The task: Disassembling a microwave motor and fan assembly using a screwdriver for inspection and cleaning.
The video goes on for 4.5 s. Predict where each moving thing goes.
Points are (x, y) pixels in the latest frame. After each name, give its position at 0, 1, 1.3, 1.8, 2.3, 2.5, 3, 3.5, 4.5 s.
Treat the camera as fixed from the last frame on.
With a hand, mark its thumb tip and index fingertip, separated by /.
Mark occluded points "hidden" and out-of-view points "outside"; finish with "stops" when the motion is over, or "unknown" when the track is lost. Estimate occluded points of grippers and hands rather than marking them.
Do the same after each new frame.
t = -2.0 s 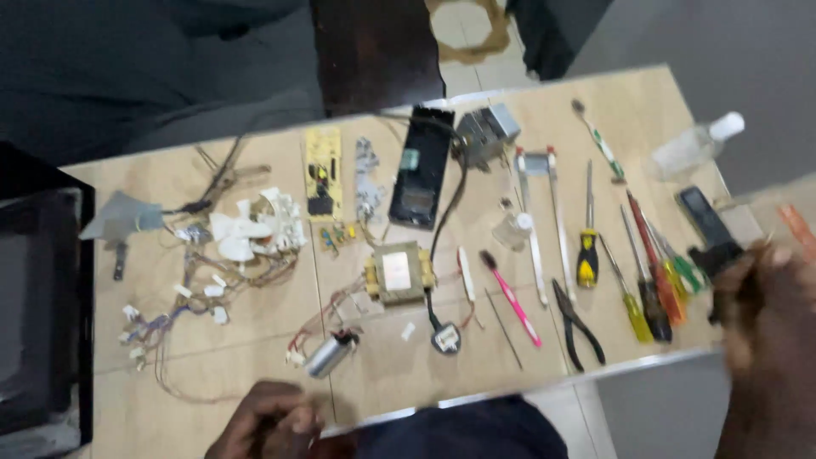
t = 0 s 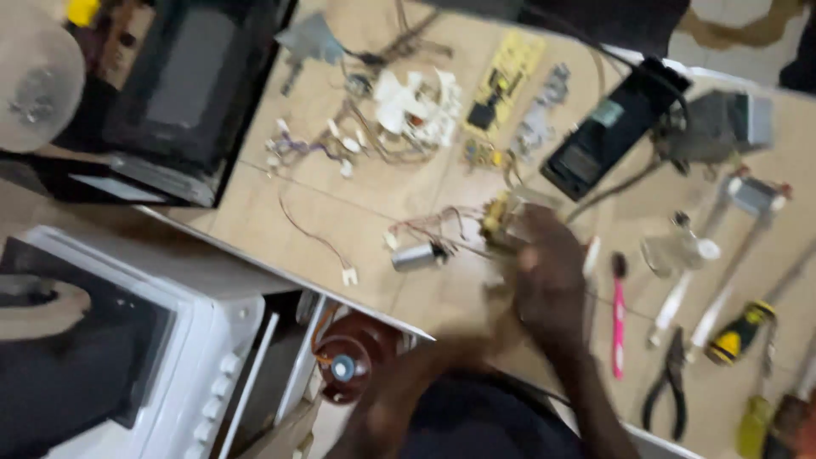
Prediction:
silver cylindrical capacitor: (418, 256) (411, 247) (396, 243) (363, 236) (388, 236) (396, 237) (394, 239) (403, 249) (393, 223)
small metal mounting bracket: hidden hidden hidden (426, 240) (439, 290) (387, 247) (384, 234) (385, 225) (384, 231)
left hand: (461, 312)/(486, 271) (403, 265)/(389, 250) (381, 243)/(382, 251) (359, 224)/(355, 237) (367, 215)/(394, 216) (375, 208)/(408, 215) (361, 210)/(407, 215) (380, 225)/(412, 228) (380, 238)/(403, 210)
right hand: (488, 268)/(477, 262) (509, 306)/(504, 314) (457, 265)/(462, 258) (426, 254)/(444, 271) (441, 276)/(451, 282) (395, 261)/(391, 254) (401, 233)/(404, 227) (401, 225)/(395, 214) (400, 262)/(410, 237)

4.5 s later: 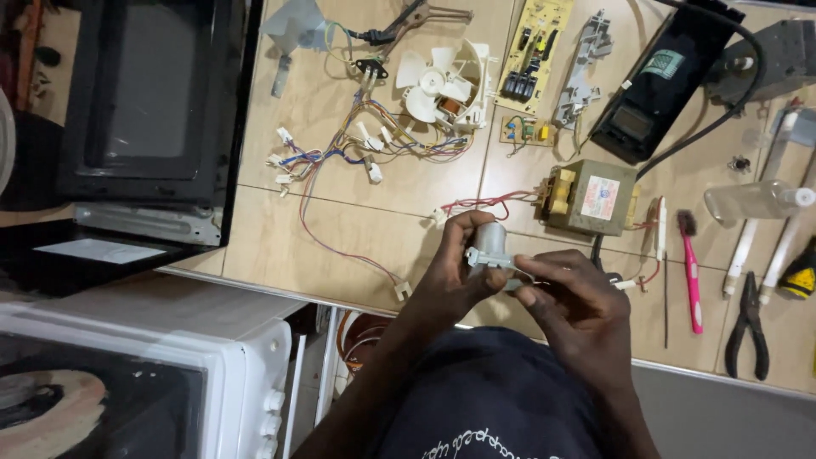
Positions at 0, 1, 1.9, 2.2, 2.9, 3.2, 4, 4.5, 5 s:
silver cylindrical capacitor: (491, 245) (494, 270) (502, 276) (497, 266) (521, 288) (517, 289) (539, 283) (524, 289) (502, 270)
small metal mounting bracket: (488, 259) (507, 246) (502, 248) (507, 244) (494, 268) (492, 271) (498, 266) (502, 263) (479, 240)
left hand: (502, 273)/(494, 225) (476, 240)/(498, 241) (495, 278)/(493, 233) (491, 275)/(509, 240) (506, 295)/(525, 246) (502, 296)/(518, 248) (499, 292)/(519, 245) (512, 296)/(524, 233) (475, 277)/(512, 253)
right hand: (520, 292)/(521, 260) (493, 293)/(522, 254) (515, 305)/(538, 252) (519, 307)/(544, 249) (510, 326)/(529, 268) (490, 316)/(517, 267) (498, 298)/(526, 253) (498, 297)/(524, 257) (467, 276)/(494, 249)

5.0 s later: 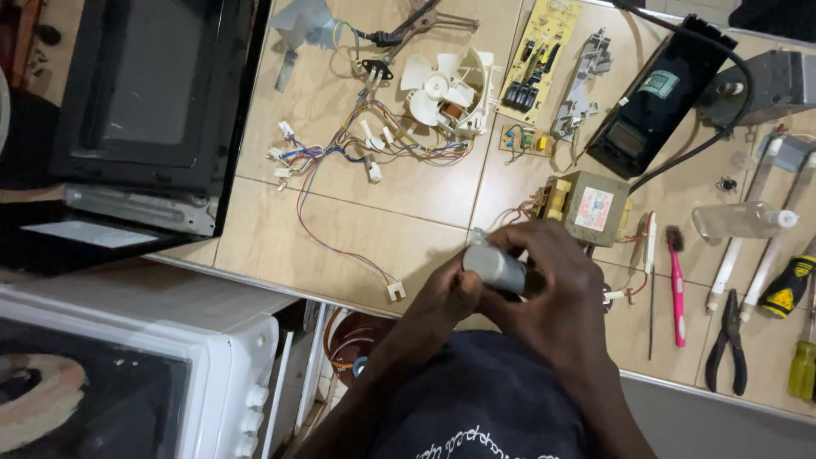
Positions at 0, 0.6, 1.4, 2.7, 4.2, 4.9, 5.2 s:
silver cylindrical capacitor: (498, 269) (522, 243) (544, 260) (498, 241) (409, 240) (406, 224) (389, 221)
small metal mounting bracket: (477, 238) (480, 228) (519, 237) (487, 197) (374, 233) (365, 221) (352, 222)
red wires with white connectors: (516, 214) hidden hidden hidden (457, 246) (448, 249) (445, 241)
left hand: (472, 273)/(508, 254) (476, 275)/(470, 224) (519, 302)/(502, 215) (497, 255)/(476, 212) (395, 210)/(400, 224) (378, 190)/(375, 206) (358, 189)/(360, 208)
right hand: (464, 272)/(491, 248) (486, 262)/(504, 218) (533, 289)/(534, 228) (483, 253)/(507, 208) (455, 243)/(448, 234) (447, 269)/(438, 244) (453, 249)/(445, 234)

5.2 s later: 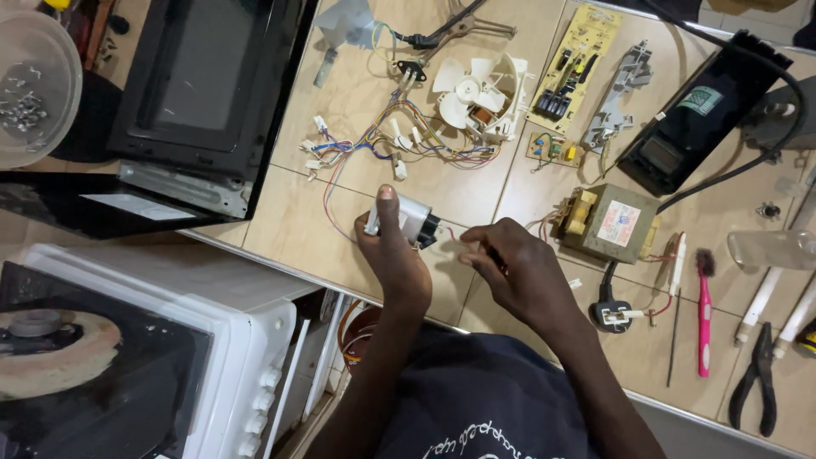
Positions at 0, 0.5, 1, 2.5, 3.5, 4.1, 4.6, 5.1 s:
silver cylindrical capacitor: (409, 221) (399, 223) (378, 223) (374, 233) (380, 220) (409, 227) (402, 225) (406, 217)
small metal mounting bracket: (374, 218) (373, 208) (347, 210) (340, 209) (348, 210) (386, 210) (387, 202) (390, 195)
red wires with white connectors: (462, 245) (463, 250) (457, 245) (477, 206) (523, 231) (508, 249) stops
left hand: (381, 186)/(382, 206) (399, 184)/(370, 206) (376, 185)/(347, 210) (364, 199)/(329, 218) (371, 186)/(350, 206) (411, 199)/(375, 222) (408, 197)/(371, 208) (400, 217)/(377, 206)
right hand: (469, 253)/(463, 238) (470, 262)/(468, 255) (465, 257)/(465, 250) (493, 199)/(487, 186) (519, 236)/(534, 215) (513, 253)/(518, 215) (501, 261)/(507, 225) (560, 270)/(562, 243)

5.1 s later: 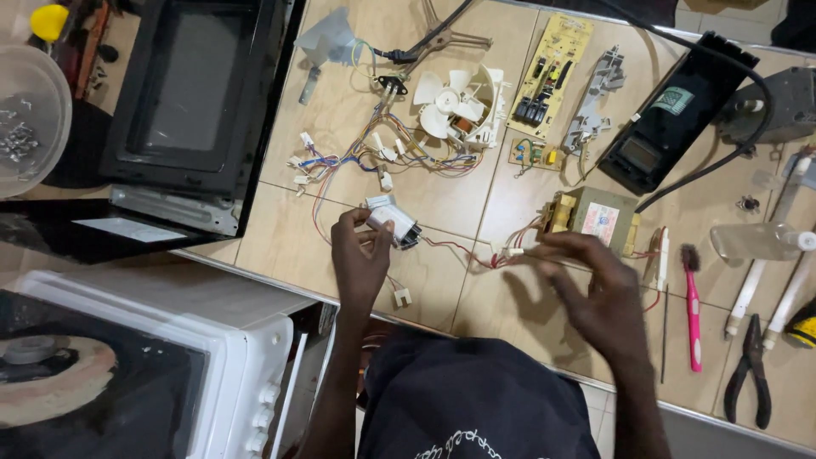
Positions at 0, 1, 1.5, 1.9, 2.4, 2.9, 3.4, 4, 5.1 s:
microwave transformer: (592, 222) (584, 221) (577, 222) (565, 215) (548, 215) (537, 214) (521, 214) (505, 218) (511, 212)
red wires with white connectors: (495, 256) (495, 256) (502, 252) (486, 255) (478, 271) (475, 271) (471, 263) (462, 270) (497, 227)
left hand: (389, 223)/(366, 214) (385, 240)/(377, 221) (444, 289)/(447, 274) (506, 298)/(497, 266) (533, 275)/(513, 223) (508, 265)/(497, 231) (480, 292)/(471, 294) (393, 254)/(390, 197) (371, 184)/(407, 204)
right hand: (545, 267)/(545, 241) (584, 268)/(606, 188) (576, 258)/(589, 185) (570, 257)/(595, 176) (527, 254)/(583, 186) (521, 255)/(569, 181) (516, 247)/(544, 182) (495, 252)/(517, 187) (506, 228)/(507, 208)

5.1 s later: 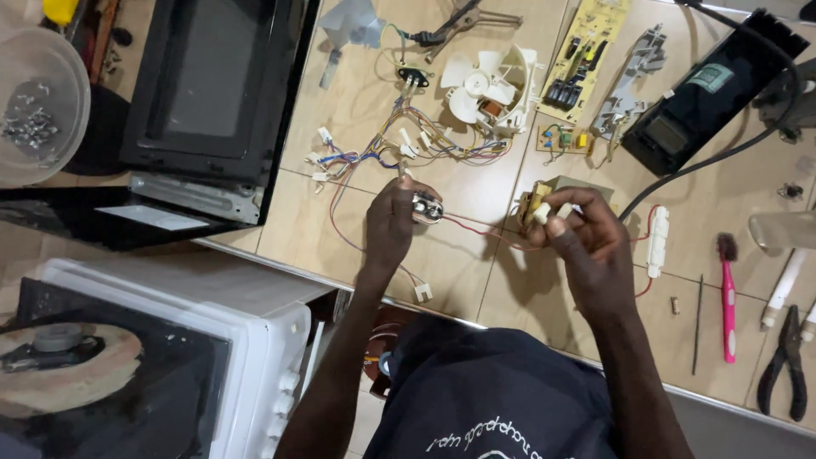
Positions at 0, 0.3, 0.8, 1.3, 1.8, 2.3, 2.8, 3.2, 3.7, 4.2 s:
silver cylindrical capacitor: (422, 207) (433, 225) (496, 243) (512, 247) (514, 256) (508, 249) (495, 252) (482, 237) (484, 242) (498, 244)
red wires with white connectors: (535, 222) (528, 228) (549, 230) (542, 240) (545, 250) (540, 238) (531, 239) (532, 231) (540, 226) (539, 230)
left hand: (407, 177)/(441, 197) (410, 175)/(434, 215) (493, 181)/(489, 244) (522, 184)/(499, 246) (531, 191)/(499, 256) (526, 191)/(501, 246) (495, 183)/(491, 238) (470, 180)/(483, 243) (472, 183)/(478, 248) (487, 184)/(492, 247)
right hand: (551, 223)/(550, 202) (527, 229)/(530, 202) (563, 223)/(561, 210) (542, 240)/(556, 220) (544, 250)/(559, 233) (535, 240)/(546, 219) (542, 237)/(550, 201) (538, 210)/(513, 205) (550, 230)/(526, 222) (545, 238)/(537, 224)

